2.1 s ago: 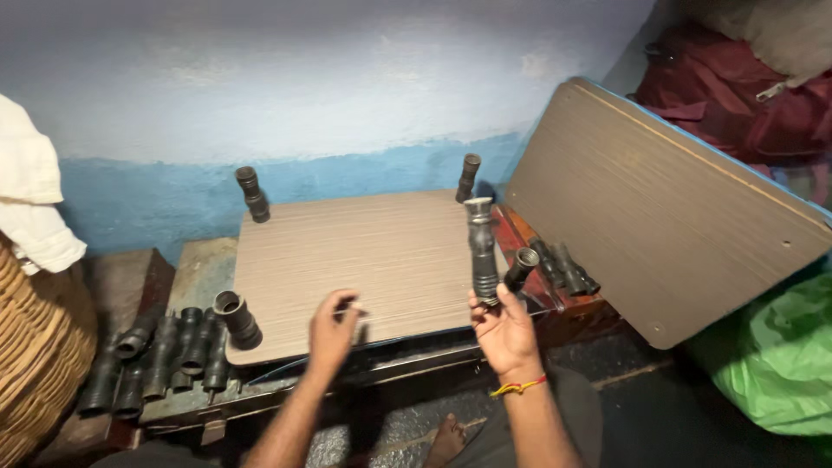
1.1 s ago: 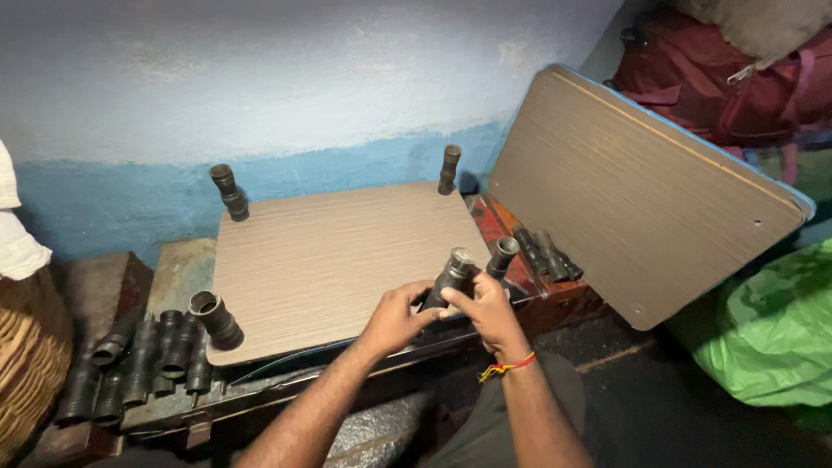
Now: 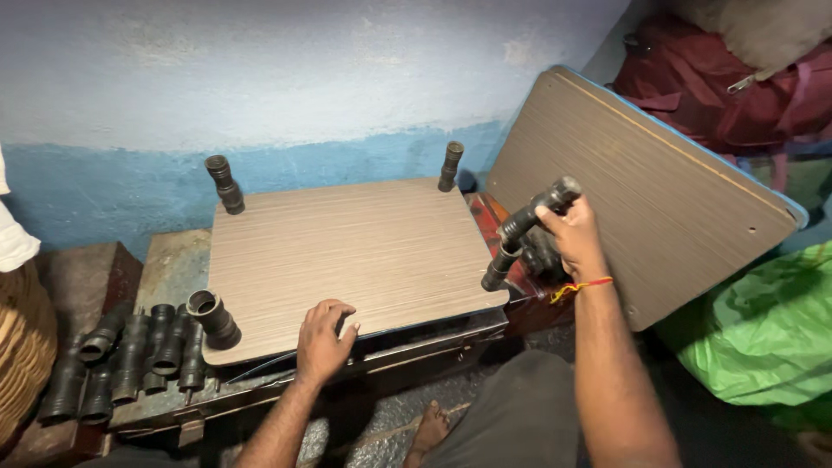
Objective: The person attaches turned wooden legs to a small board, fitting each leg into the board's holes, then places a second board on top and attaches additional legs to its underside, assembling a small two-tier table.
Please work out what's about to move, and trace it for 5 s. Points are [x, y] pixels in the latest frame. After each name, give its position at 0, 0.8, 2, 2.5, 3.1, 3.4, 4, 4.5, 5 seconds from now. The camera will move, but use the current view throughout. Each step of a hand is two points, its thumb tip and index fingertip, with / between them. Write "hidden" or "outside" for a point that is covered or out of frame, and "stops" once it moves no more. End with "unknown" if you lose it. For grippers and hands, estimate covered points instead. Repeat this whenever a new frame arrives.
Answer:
black turned leg segment with pale worn end: [538, 211] [533, 214] [523, 214] stops
left hand: [355, 327]/[350, 313] [357, 329]/[352, 310] [514, 249]/[513, 223] [523, 255]/[503, 225] [519, 250]/[501, 227] [523, 257]/[502, 226] [522, 255]/[498, 235] [520, 254]/[504, 226] [503, 271]/[496, 244]
right hand: [538, 210]/[551, 188] [521, 218]/[548, 197] [516, 211]/[524, 187] [514, 213]/[528, 192] [516, 215]/[535, 184] [518, 211]/[534, 188] [512, 213]/[534, 195] [516, 210]/[529, 189] [502, 220]/[503, 215]

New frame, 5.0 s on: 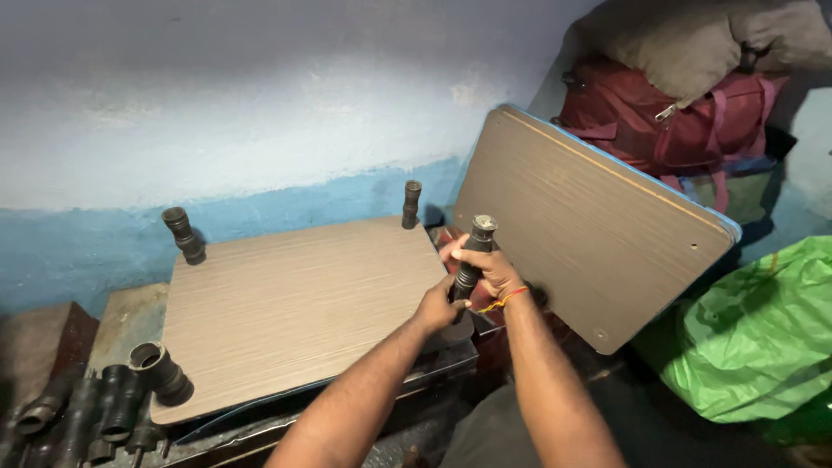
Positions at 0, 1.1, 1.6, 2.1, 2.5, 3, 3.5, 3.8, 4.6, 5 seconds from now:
black turned leg segment: hidden hidden hidden hidden hidden hidden [495, 278] [495, 278] [496, 281] [530, 277]
left hand: [471, 303]/[462, 277] [441, 335]/[435, 297] [447, 335]/[438, 302] [448, 336]/[438, 305] [447, 338]/[439, 307] [449, 334]/[438, 303] [445, 334]/[434, 303] [445, 333]/[434, 305] stops
right hand: [457, 255]/[458, 249] [444, 281]/[445, 265] [452, 272]/[457, 275] [469, 260]/[465, 244] [459, 252]/[466, 253] [469, 262]/[471, 240] [502, 297]/[514, 285] [495, 302]/[506, 295] [493, 286]/[510, 283] [544, 305]/[534, 302]

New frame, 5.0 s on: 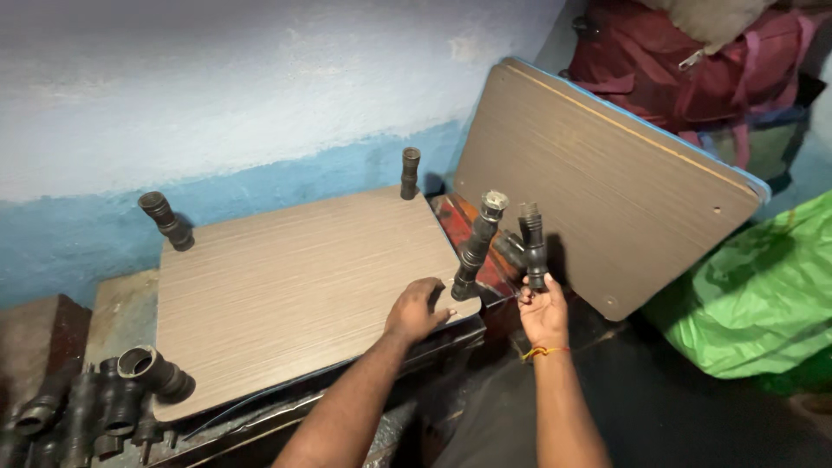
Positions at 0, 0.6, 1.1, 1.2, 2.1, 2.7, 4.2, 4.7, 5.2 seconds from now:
black turned leg segment: [533, 246] [528, 246] [429, 114] [423, 115] [411, 126] [408, 127] [407, 119] stops
left hand: [450, 313]/[438, 285] [375, 287]/[374, 281] [366, 293]/[365, 291] [365, 293]/[365, 291] [371, 281]/[367, 277] [428, 159]/[404, 142] [422, 147]/[405, 136] [423, 149]/[409, 128] [417, 151]/[410, 130]
right hand: [549, 275]/[539, 272] [575, 256]/[570, 237] [429, 109]/[435, 90] [424, 104]/[428, 85] [408, 114]/[417, 102] [403, 110]/[407, 104] [412, 105]/[399, 90] [406, 98]/[411, 87] [412, 101]/[410, 87]

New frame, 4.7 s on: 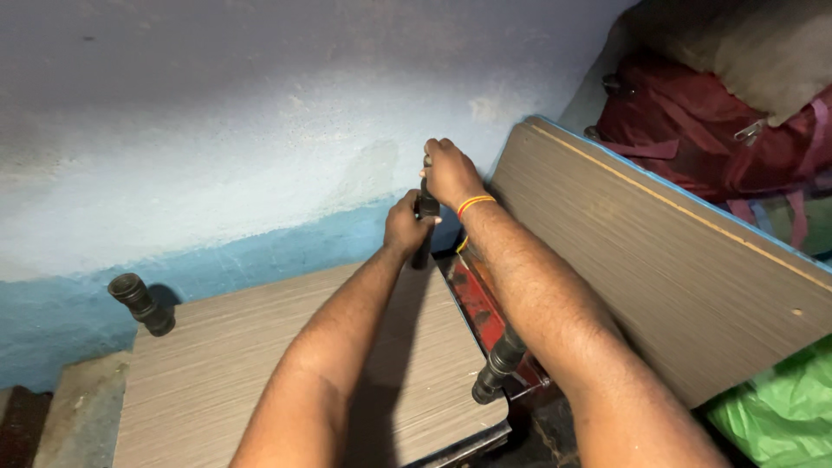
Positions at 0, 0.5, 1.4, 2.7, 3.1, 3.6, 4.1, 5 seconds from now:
left hand: [439, 222]/[424, 198] [431, 221]/[425, 197] [436, 218]/[425, 199] [439, 212]/[423, 196] [440, 215]/[423, 201] [438, 216]/[428, 198] [436, 217]/[427, 186] [455, 200]/[440, 190]
right hand: [423, 170]/[429, 158] [429, 172]/[428, 157] [431, 172]/[433, 141] [430, 178]/[440, 164] [430, 180]/[437, 169] [424, 181]/[432, 138] [426, 183]/[422, 152] [433, 176]/[430, 167]

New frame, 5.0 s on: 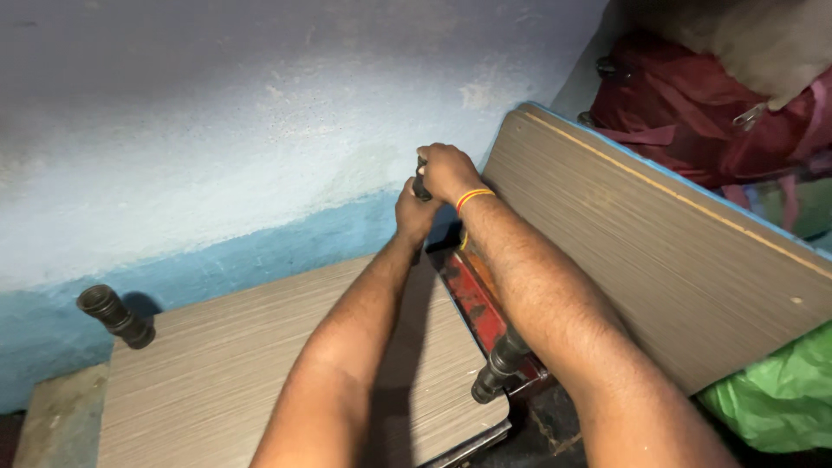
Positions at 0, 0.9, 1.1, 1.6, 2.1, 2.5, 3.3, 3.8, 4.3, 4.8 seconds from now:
dusty grey turned leg segment: hidden hidden hidden hidden hidden [534, 325] [534, 325] [559, 318] [576, 393] [432, 438]
left hand: [447, 193]/[432, 183] [441, 204]/[436, 192] [441, 210]/[439, 197] [409, 292]/[389, 250] [364, 392]/[331, 359] [361, 391]/[331, 360] [365, 386]/[334, 355] [363, 388]/[334, 360] [366, 395]/[334, 365] [323, 409]/[316, 394]
right hand: [424, 170]/[421, 160] [421, 174]/[425, 165] [424, 174]/[425, 167] [411, 182]/[418, 159] [447, 138]/[447, 130] [554, 289]/[537, 291] [531, 339]/[539, 326] [576, 334]/[552, 325] [608, 422]/[558, 394] outside/[417, 450]

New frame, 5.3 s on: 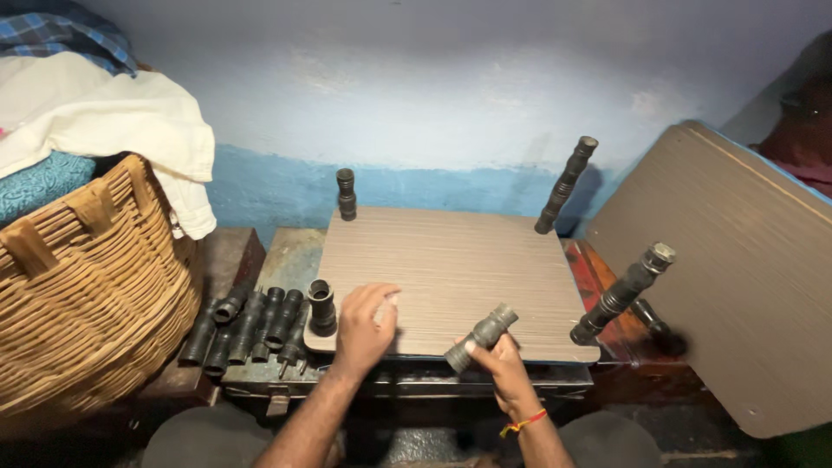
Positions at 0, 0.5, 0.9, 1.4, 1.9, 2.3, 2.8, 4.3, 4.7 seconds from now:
dusty grey turned leg segment: [481, 338] [457, 299] [429, 293] [405, 325] [409, 331] [418, 322] [433, 327] [437, 310] [420, 304]
left hand: [392, 302]/[394, 289] [321, 287]/[319, 274] [298, 296]/[296, 272] [338, 295]/[315, 262] [336, 296]/[327, 270] [315, 290]/[299, 270] [348, 309]/[345, 293] [302, 296]/[300, 278] [327, 293]/[313, 268]
right hand: [472, 344]/[473, 328] [469, 290]/[446, 288] [446, 276]/[412, 291] [406, 307]/[389, 318] [410, 312]/[390, 321] [426, 304]/[384, 319] [442, 307]/[397, 324] [457, 297]/[428, 304] [432, 302]/[415, 291]

